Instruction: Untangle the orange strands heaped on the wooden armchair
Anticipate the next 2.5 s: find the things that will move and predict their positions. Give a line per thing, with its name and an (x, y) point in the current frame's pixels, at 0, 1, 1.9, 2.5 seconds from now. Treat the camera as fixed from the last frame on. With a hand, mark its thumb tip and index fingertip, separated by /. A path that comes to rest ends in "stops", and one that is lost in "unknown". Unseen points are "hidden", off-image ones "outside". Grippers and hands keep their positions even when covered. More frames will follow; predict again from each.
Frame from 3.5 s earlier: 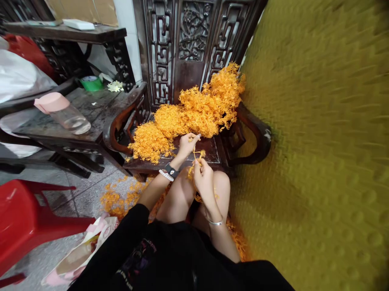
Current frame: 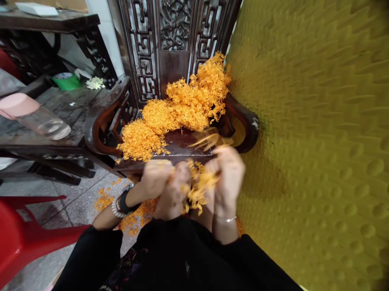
branching orange strand sprig: (199, 179) (207, 170) (197, 169) (198, 175)
left hand: (164, 171)/(160, 188) (187, 153)/(188, 161) (176, 159)/(176, 157) (211, 190)/(202, 148)
right hand: (205, 155)/(195, 156) (232, 138)/(226, 139) (209, 174)/(199, 161) (196, 163)/(194, 159)

